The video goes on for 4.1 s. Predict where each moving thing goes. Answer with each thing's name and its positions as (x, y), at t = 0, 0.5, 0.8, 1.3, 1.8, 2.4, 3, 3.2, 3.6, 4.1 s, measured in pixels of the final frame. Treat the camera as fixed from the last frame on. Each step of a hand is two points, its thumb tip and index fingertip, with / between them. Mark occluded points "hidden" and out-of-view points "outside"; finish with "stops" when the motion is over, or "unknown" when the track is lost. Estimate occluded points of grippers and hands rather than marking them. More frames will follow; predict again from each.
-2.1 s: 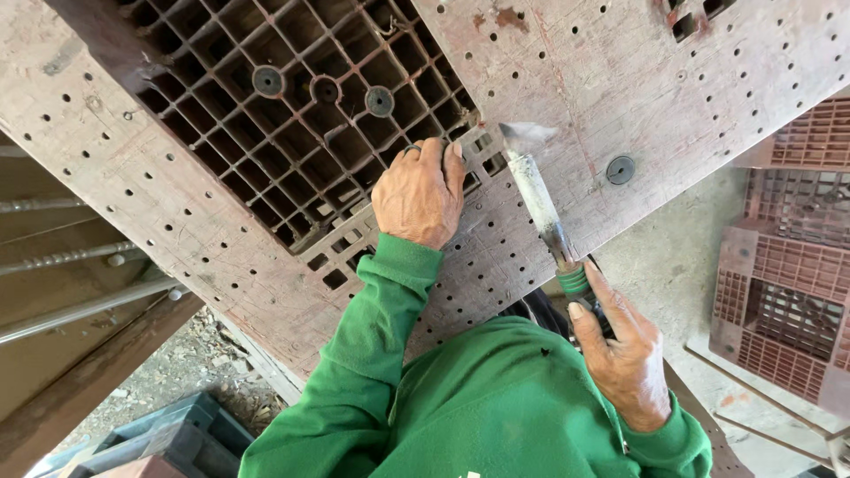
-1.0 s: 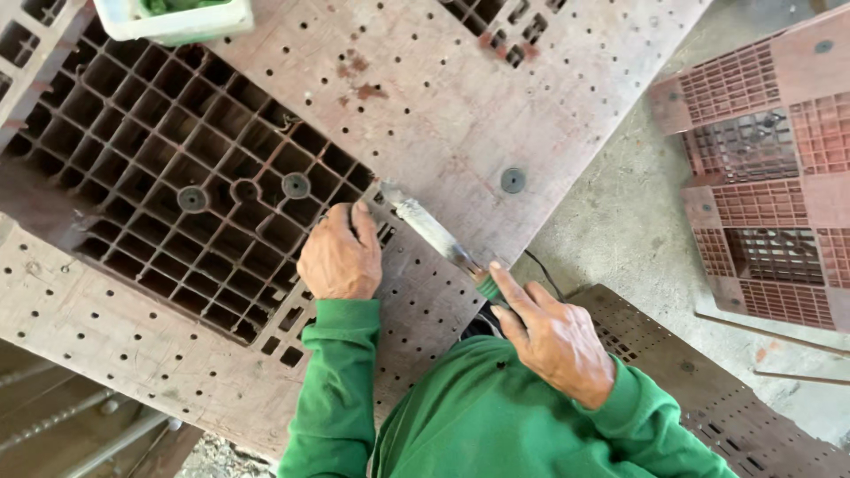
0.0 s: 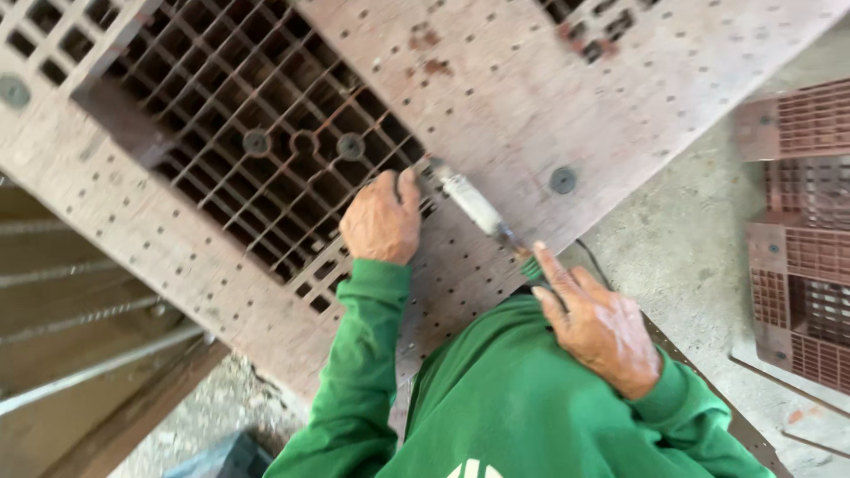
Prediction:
soldering iron with green and black handle: (507, 239) (518, 230) (532, 229) (531, 224) (524, 226) (527, 223) (552, 219) (547, 226) (541, 223) (563, 189)
pinkish-gray plastic lattice strip: (365, 236) (369, 214) (375, 208) (376, 203) (372, 206) (371, 206) (378, 200) (377, 199) (377, 199) (377, 189)
left hand: (407, 171)/(394, 195) (416, 155)/(401, 184) (419, 150)/(406, 177) (423, 143)/(409, 171) (419, 149)/(406, 175) (419, 149)/(406, 177) (433, 153)/(408, 168) (435, 152)/(408, 166) (430, 149)/(408, 162) (427, 138)/(409, 145)
right hand: (537, 293)/(541, 239) (543, 282)/(548, 233) (559, 280)/(564, 236) (557, 275)/(560, 230) (552, 276)/(554, 233) (554, 274)/(554, 225) (582, 268)/(582, 230) (580, 275)/(581, 235) (571, 272)/(571, 228) (608, 238)/(596, 182)

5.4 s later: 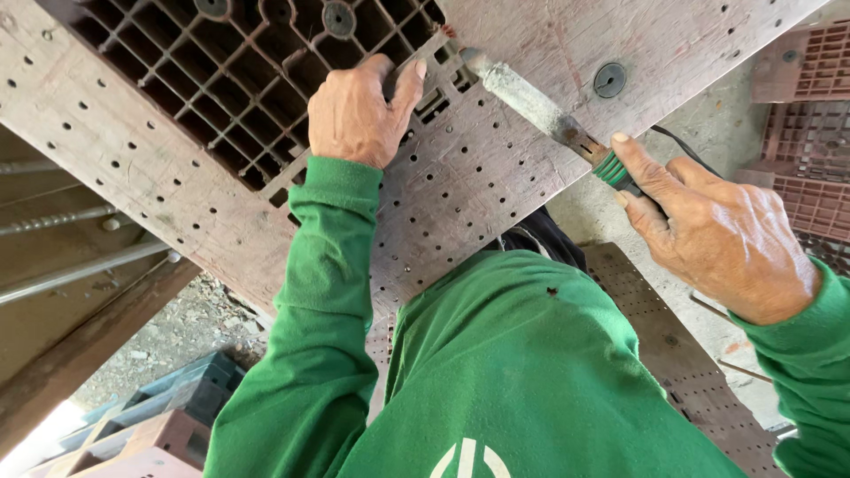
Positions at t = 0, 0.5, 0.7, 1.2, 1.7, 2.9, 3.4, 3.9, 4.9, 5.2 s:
soldering iron with green and black handle: (588, 146) (558, 197) (549, 191) (546, 186) (539, 172) (558, 168) (567, 169) (569, 196) (510, 184) (503, 182)
pinkish-gray plastic lattice strip: (365, 122) (364, 131) (369, 130) (360, 126) (347, 125) (347, 144) (349, 168) (348, 165) (332, 135) (321, 127)
left hand: (423, 64)/(386, 98) (423, 69)/(386, 100) (425, 69)/(388, 98) (418, 69)/(383, 105) (403, 69)/(368, 103) (405, 84)/(372, 116) (387, 101)/(368, 135) (377, 97)/(358, 134) (362, 68)/(347, 102) (357, 65)/(340, 99)
right hand: (627, 210)/(622, 138) (577, 247)/(591, 203) (569, 246)/(581, 202) (564, 244)/(577, 192) (559, 235)/(569, 168) (586, 228)/(590, 160) (609, 217)/(597, 156) (602, 261)/(587, 231) (532, 238)/(519, 254) (523, 240)/(512, 257)

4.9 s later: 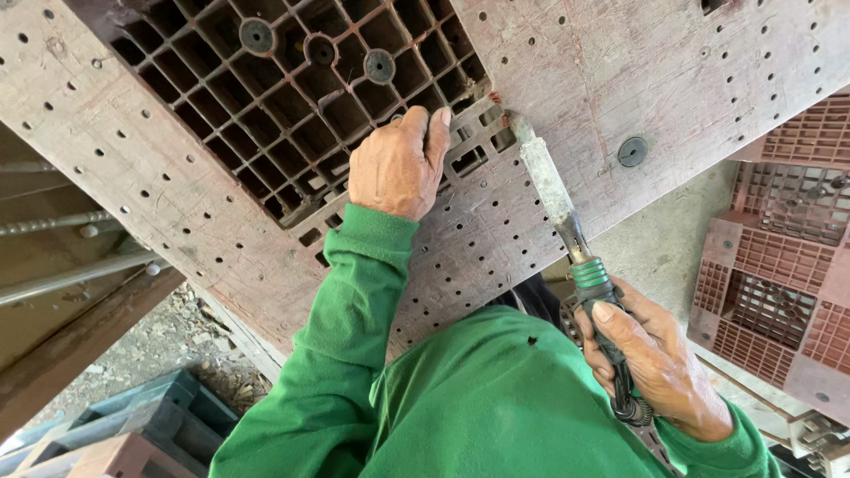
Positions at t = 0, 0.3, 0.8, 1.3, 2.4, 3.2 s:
soldering iron with green and black handle: (578, 248) (570, 244) (572, 243) (562, 256) stops
right hand: (602, 309)/(578, 318) (591, 309)/(571, 320) (598, 312)/(583, 269) (594, 319)/(566, 281) (604, 308)/(575, 271) (603, 314)/(569, 276)

